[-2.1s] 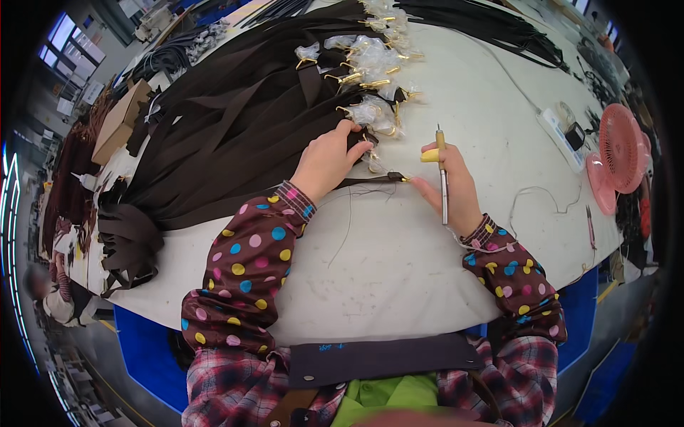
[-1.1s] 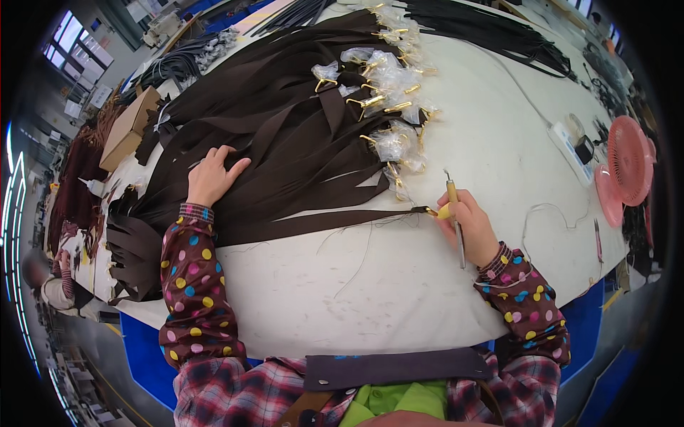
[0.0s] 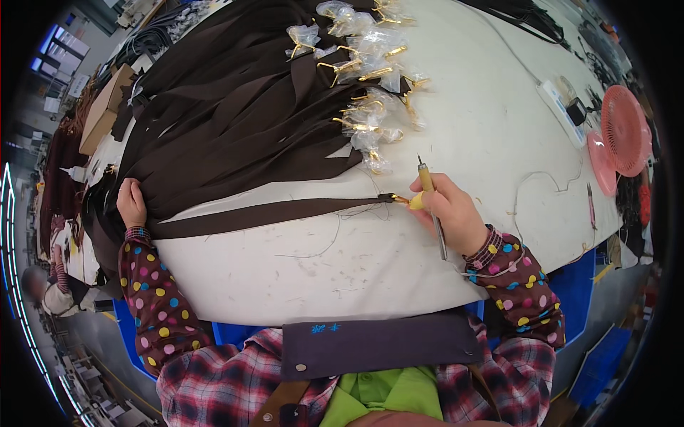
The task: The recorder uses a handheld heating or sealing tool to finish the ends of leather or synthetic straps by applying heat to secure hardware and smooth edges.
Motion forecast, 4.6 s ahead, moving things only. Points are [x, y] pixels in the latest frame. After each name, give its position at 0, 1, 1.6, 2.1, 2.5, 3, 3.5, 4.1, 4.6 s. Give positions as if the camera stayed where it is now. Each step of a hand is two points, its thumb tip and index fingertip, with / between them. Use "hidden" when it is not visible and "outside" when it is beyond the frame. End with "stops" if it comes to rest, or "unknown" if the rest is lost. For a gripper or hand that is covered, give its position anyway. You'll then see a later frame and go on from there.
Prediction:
corded pen-shaped heating tool: [433, 208] [446, 188] [446, 200] [444, 200] [446, 204] [462, 204] [446, 193] [445, 200] [442, 200]
brown strap with gold hook: [299, 209] [353, 174] [356, 211] [378, 204] [355, 211] [374, 206] [388, 210] stops
bundle of brown straps with hooks: [235, 128] [229, 134] [263, 146] stops
left hand: [133, 182]/[136, 182] [381, 133]/[360, 130] [347, 220]/[342, 202] [375, 223]/[374, 204] [340, 185]/[331, 185] [376, 220]/[378, 203] [378, 219]/[375, 213] [383, 216]/[378, 210] [383, 215]/[377, 210]
right hand: [418, 209]/[420, 200] [426, 183]/[433, 177] [424, 200]/[432, 185] [427, 203]/[432, 189] [431, 205]/[434, 192] [429, 199]/[431, 184] [406, 205]/[421, 194] [404, 211]/[420, 200] [403, 211]/[419, 199]

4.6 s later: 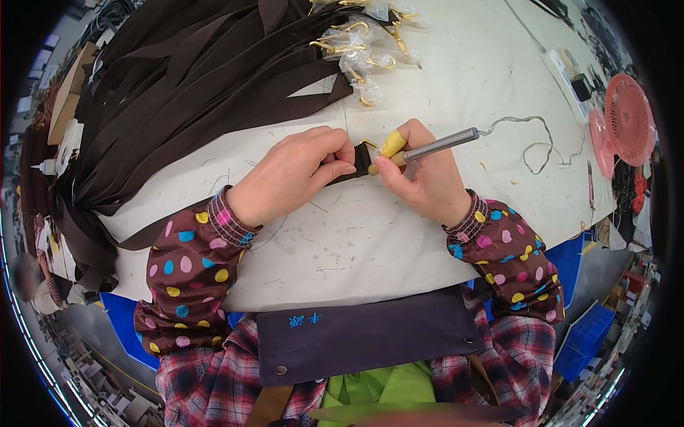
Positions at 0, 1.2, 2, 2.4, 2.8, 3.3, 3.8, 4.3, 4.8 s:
corded pen-shaped heating tool: [421, 151] [416, 152] [416, 140] [416, 140] [419, 131] [412, 141] [411, 140] [446, 141] [426, 159]
brown strap with gold hook: [358, 162] [354, 164] [339, 169] [340, 169] [337, 170] [337, 171] [337, 172] [344, 169] [347, 163]
left hand: [348, 168]/[340, 163] [342, 170]/[339, 160] [339, 141]/[332, 140] [342, 141]/[335, 141] [337, 144]/[340, 132] [336, 147]/[336, 140] [335, 147]/[338, 139] [340, 180]/[325, 158] [341, 179]/[341, 153]
right hand: [372, 163]/[392, 149] [367, 165]/[386, 151] [367, 147]/[385, 136] [367, 148]/[387, 134] [367, 140]/[386, 127] [359, 149]/[378, 137] [360, 149]/[379, 137] [391, 142]/[410, 131] [377, 168]/[393, 153]

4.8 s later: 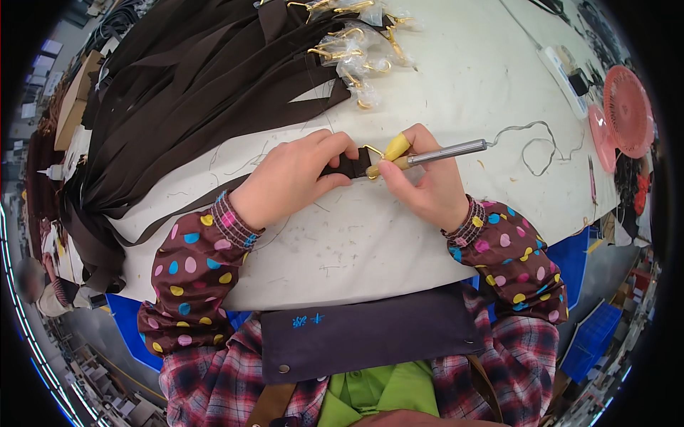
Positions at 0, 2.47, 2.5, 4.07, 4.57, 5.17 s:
corded pen-shaped heating tool: [425, 158] [427, 144] [430, 144] [434, 149] [439, 148] [434, 141]
left hand: [343, 181]/[343, 156] [353, 142]/[349, 144] [352, 142]/[347, 143] [370, 160]/[367, 153] [372, 156]/[364, 147] [366, 142]/[361, 141]
right hand: [377, 169]/[393, 154] [383, 148]/[401, 139] [383, 147]/[401, 139] [391, 156]/[406, 148] [395, 152]/[410, 146] [390, 145]/[406, 138]

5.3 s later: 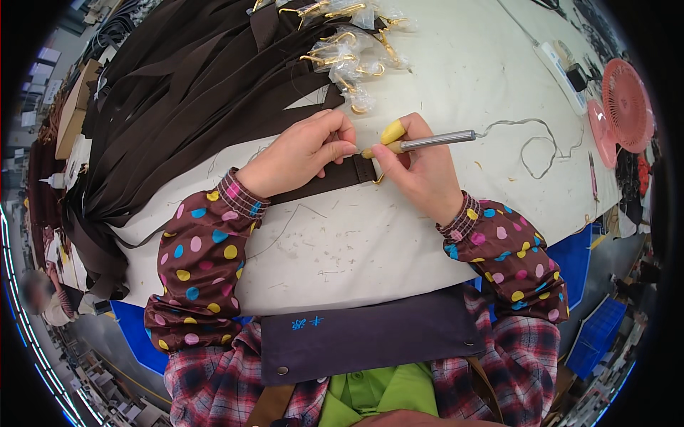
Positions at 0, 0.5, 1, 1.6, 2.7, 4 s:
brown strap with gold hook: [340, 176] [340, 176] [356, 174] [351, 176] [349, 176] [344, 179]
left hand: [352, 147]/[346, 147] [351, 144]/[346, 145] [357, 169]/[349, 149] [355, 160]/[347, 152] [346, 158]/[341, 149] [338, 179]/[333, 168]
right hand: [373, 149]/[390, 142] [372, 150]/[389, 143] [386, 139]/[403, 136] unknown

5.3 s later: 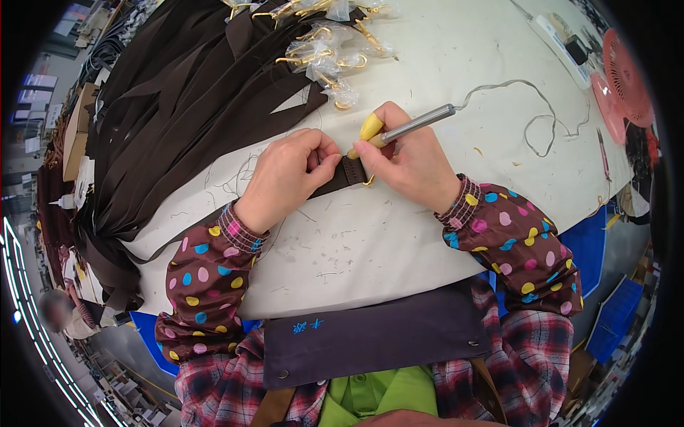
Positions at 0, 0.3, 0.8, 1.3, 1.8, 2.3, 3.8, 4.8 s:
corded pen-shaped heating tool: [401, 130] [401, 130] [400, 131] [399, 164] [418, 133] [394, 84] [439, 78] [434, 67]
brown strap with gold hook: hidden [340, 177] [339, 177] [331, 170] [336, 235] [298, 235] stops
bundle of brown straps with hooks: [187, 115] [187, 115] [187, 115] [187, 115] [187, 115] [171, 139] [151, 171] [195, 133]
right hand: [355, 148]/[373, 134] [359, 145]/[372, 137] [359, 146]/[372, 138] [373, 163]/[376, 148] [389, 134]/[386, 123] [376, 90]/[370, 71] [408, 73]/[416, 69] [400, 64]/[407, 55]

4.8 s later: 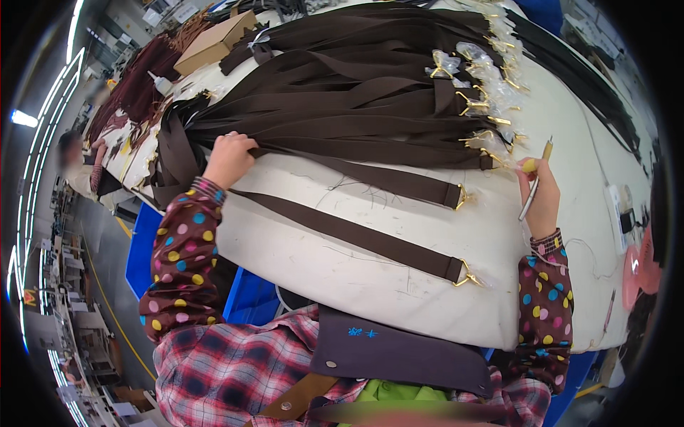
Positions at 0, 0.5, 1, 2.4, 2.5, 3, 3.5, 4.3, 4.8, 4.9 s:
corded pen-shaped heating tool: [537, 181] [535, 180] [534, 174] [509, 198] [516, 194] [522, 168] [529, 203] [509, 253] [516, 221] [514, 215]
bundle of brown straps with hooks: [337, 117] [357, 118] [355, 116] [353, 119] [347, 119] [353, 105] [342, 99] [347, 116] [341, 116] [340, 114]
brown strap with gold hook: hidden hidden hidden hidden hidden [442, 186] [460, 149] [442, 246] [448, 215] [450, 208]
left hand: [245, 153]/[250, 149] [315, 171]/[327, 156] [322, 183]/[340, 187] [445, 260]/[437, 216] [440, 238]/[437, 210] [442, 176]/[444, 177] [448, 131]/[455, 141] [436, 215]/[432, 200] [444, 182]/[441, 174] [445, 176]/[444, 167]
right hand: [519, 169]/[527, 166] [519, 172]/[530, 165] [519, 164]/[531, 162] [495, 200]/[505, 186] [503, 193]/[511, 182] [514, 168]/[521, 154] [504, 191]/[515, 183] [478, 257]/[496, 243] [496, 220]/[509, 215] [497, 216]/[510, 211]

